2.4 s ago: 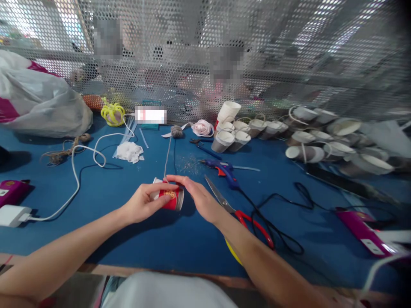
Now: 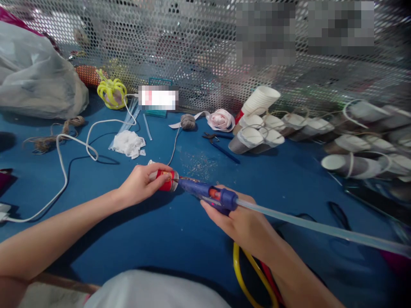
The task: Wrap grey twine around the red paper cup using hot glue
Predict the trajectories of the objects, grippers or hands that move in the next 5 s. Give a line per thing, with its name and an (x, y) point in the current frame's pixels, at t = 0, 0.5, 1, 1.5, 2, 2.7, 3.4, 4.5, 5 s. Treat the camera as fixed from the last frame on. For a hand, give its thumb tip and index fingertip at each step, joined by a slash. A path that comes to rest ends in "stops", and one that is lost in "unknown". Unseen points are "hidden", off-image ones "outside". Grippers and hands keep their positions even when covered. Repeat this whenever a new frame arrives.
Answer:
red paper cup: (164, 179) (165, 179) (165, 181) (165, 181) (165, 181) (164, 180) (164, 182) (173, 173) (178, 179)
blue hot glue gun: (211, 195) (212, 199) (213, 191) (212, 188) (212, 187) (211, 197) (213, 185) (232, 165) (252, 172)
left hand: (169, 175)/(173, 172) (168, 176)/(173, 172) (169, 180)/(175, 175) (167, 183)/(175, 176) (167, 185)/(174, 179) (169, 179)/(173, 174) (166, 187)/(173, 182) (175, 184)/(185, 177) (177, 190)/(187, 184)
right hand: (205, 202)/(208, 205) (206, 204)/(210, 211) (211, 193)/(203, 199) (218, 196)/(203, 200) (208, 197)/(202, 201) (210, 205)/(202, 208) (204, 194)/(214, 208) (234, 162)/(238, 175) (181, 160)/(180, 162)

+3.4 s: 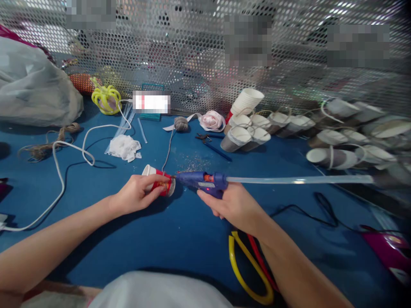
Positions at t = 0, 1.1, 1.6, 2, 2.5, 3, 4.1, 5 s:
red paper cup: (160, 182) (168, 173) (172, 178) (169, 180) (171, 183) (170, 183) (161, 177) (176, 179)
blue hot glue gun: (205, 182) (223, 162) (239, 167) stops
grey twine: (170, 147) (170, 147) (176, 144) (189, 145) (182, 148) (181, 150) (171, 142) (171, 142)
left hand: (162, 187)/(169, 182) (170, 182)/(179, 175) (172, 189)/(182, 182) (171, 177)/(175, 170) (169, 191)/(175, 187) (169, 193)/(176, 191) (163, 175)/(159, 152) (176, 177)/(184, 166)
right hand: (199, 191)/(208, 204) (225, 160)/(229, 171) (174, 159)/(173, 161) (192, 150)/(193, 155) (184, 156)/(184, 163) (179, 161)/(181, 168) (237, 125)/(223, 156) (207, 167)/(200, 170)

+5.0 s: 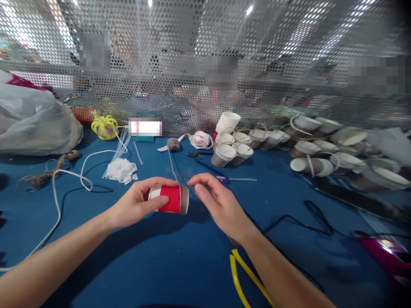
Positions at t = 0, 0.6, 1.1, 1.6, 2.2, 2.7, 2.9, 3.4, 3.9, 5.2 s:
red paper cup: (169, 198) (168, 200) (158, 189) (160, 192) (160, 193) (160, 193) (160, 192) (160, 194) (158, 189) (159, 189)
blue hot glue gun: (220, 178) (217, 179) (216, 180) (209, 188) (201, 201) (198, 207) (198, 208) (201, 204) (204, 206) (209, 204)
left hand: (168, 196)/(176, 185) (170, 192)/(175, 193) (161, 180)/(163, 181) (163, 185)/(165, 187) (162, 186)/(164, 188) (162, 186)/(165, 188) (162, 185)/(164, 188) (162, 189)/(167, 189) (162, 192)/(169, 187) (161, 197)/(169, 192)
right hand: (195, 185)/(190, 188) (204, 165)/(194, 168) (222, 191)/(224, 190) (199, 198)/(198, 202) (194, 209)/(199, 220) (194, 212)/(197, 216) (195, 212)/(199, 219) (196, 210)/(197, 213) (200, 209)/(197, 214) (207, 208)/(200, 214)

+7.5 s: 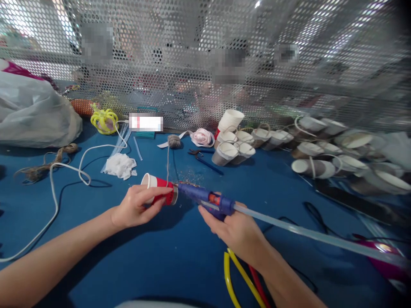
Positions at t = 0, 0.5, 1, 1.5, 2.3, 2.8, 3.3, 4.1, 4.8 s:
red paper cup: (161, 190) (160, 190) (161, 192) (163, 192) (165, 200) (165, 202) (164, 200) (166, 189) (168, 205)
blue hot glue gun: (209, 200) (226, 173) (225, 184) stops
grey twine: (168, 161) (168, 161) (168, 161) (170, 163) (185, 164) (181, 165) (179, 164) (177, 162) (173, 161)
left hand: (161, 200)/(172, 191) (161, 199)/(171, 193) (162, 202)/(172, 197) (163, 204)/(174, 200) (169, 193)/(171, 185) (164, 204)/(170, 195) (162, 202)/(168, 193) (166, 199)/(169, 179) (170, 199)/(178, 193)
right hand: (202, 205)/(204, 215) (218, 176)/(221, 183) (218, 153)/(207, 159) (170, 168)/(162, 179) (188, 160)/(188, 167) (179, 168)/(182, 177) (172, 174)/(176, 185) (181, 191)/(184, 197) (188, 191)/(174, 182)

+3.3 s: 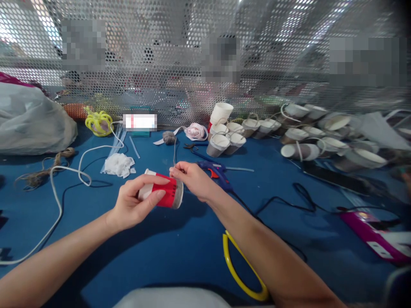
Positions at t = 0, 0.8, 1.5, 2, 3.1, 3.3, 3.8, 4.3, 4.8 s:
red paper cup: (163, 191) (165, 181) (168, 196) (169, 198) (159, 185) stops
blue hot glue gun: (217, 171) (217, 171) (217, 171) (217, 171) (214, 168) (217, 161) (202, 184) (199, 189) (195, 193)
left hand: (162, 193)/(166, 183) (165, 191)/(167, 172) (169, 190)/(176, 184) (170, 191)/(176, 190) (161, 182)/(164, 181) (160, 181)/(164, 181) (161, 184)/(164, 183) (162, 184)/(166, 183) (163, 181)/(165, 182)
right hand: (169, 168)/(173, 178) (178, 182)/(182, 187) (185, 181)/(172, 174) (195, 170)/(180, 169) (217, 170)/(218, 177) (216, 165)/(215, 172) (195, 193)/(199, 203) unknown

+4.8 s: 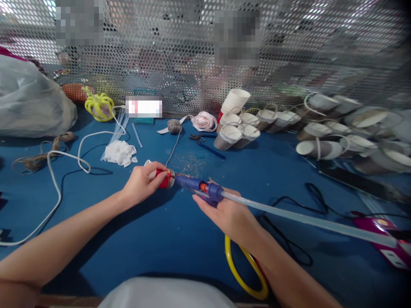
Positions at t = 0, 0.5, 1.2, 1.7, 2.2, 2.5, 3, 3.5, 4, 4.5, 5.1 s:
blue hot glue gun: (201, 188) (200, 191) (201, 186) (199, 179) (199, 187) (197, 189) (201, 182) (199, 178) (201, 182) (207, 183) (225, 162)
left hand: (166, 173)/(168, 173) (165, 171)/(167, 172) (165, 175)/(168, 174) (165, 178)/(168, 176) (165, 171)/(167, 172) (164, 168)/(165, 171) (163, 176)/(167, 174) (164, 178)/(167, 176) (164, 176)/(167, 175) (163, 172)/(166, 172) (167, 187)/(172, 182)
right hand: (196, 196)/(194, 196) (196, 200)/(197, 200) (195, 195)/(196, 195) (193, 187)/(196, 191) (194, 194)/(196, 195) (194, 196)/(194, 197) (194, 190)/(197, 192) (192, 185)/(194, 190) (194, 190)/(198, 197) (199, 190)/(203, 198) (224, 165)/(229, 173)

